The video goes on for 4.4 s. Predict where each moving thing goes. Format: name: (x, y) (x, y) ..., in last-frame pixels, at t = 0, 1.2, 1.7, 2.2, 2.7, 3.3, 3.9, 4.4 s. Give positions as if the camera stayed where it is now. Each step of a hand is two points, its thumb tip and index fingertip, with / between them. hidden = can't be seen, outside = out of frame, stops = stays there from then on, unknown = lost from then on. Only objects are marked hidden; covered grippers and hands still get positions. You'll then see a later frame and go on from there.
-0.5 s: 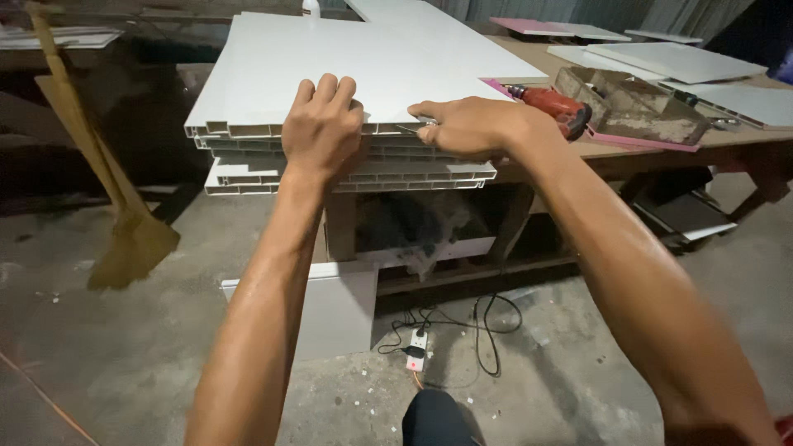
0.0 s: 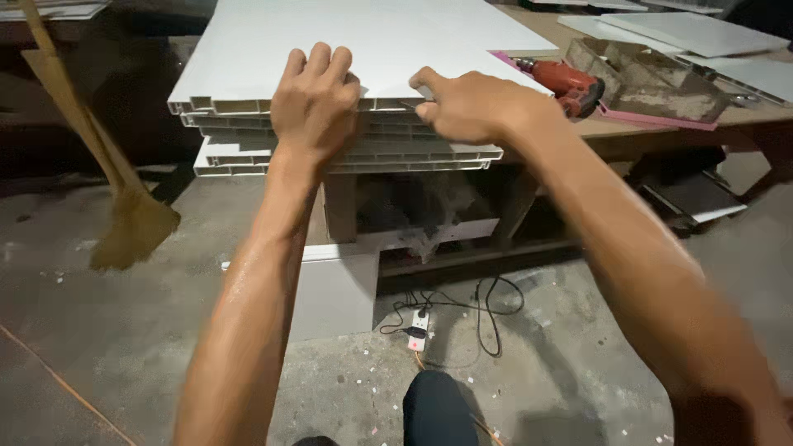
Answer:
left hand: (332, 79)/(334, 108) (333, 79)/(336, 113) (335, 77)/(339, 109) (337, 74)/(339, 103) (336, 77)/(340, 107) (331, 81)/(339, 112) (341, 80)/(345, 107) (336, 97)/(334, 106)

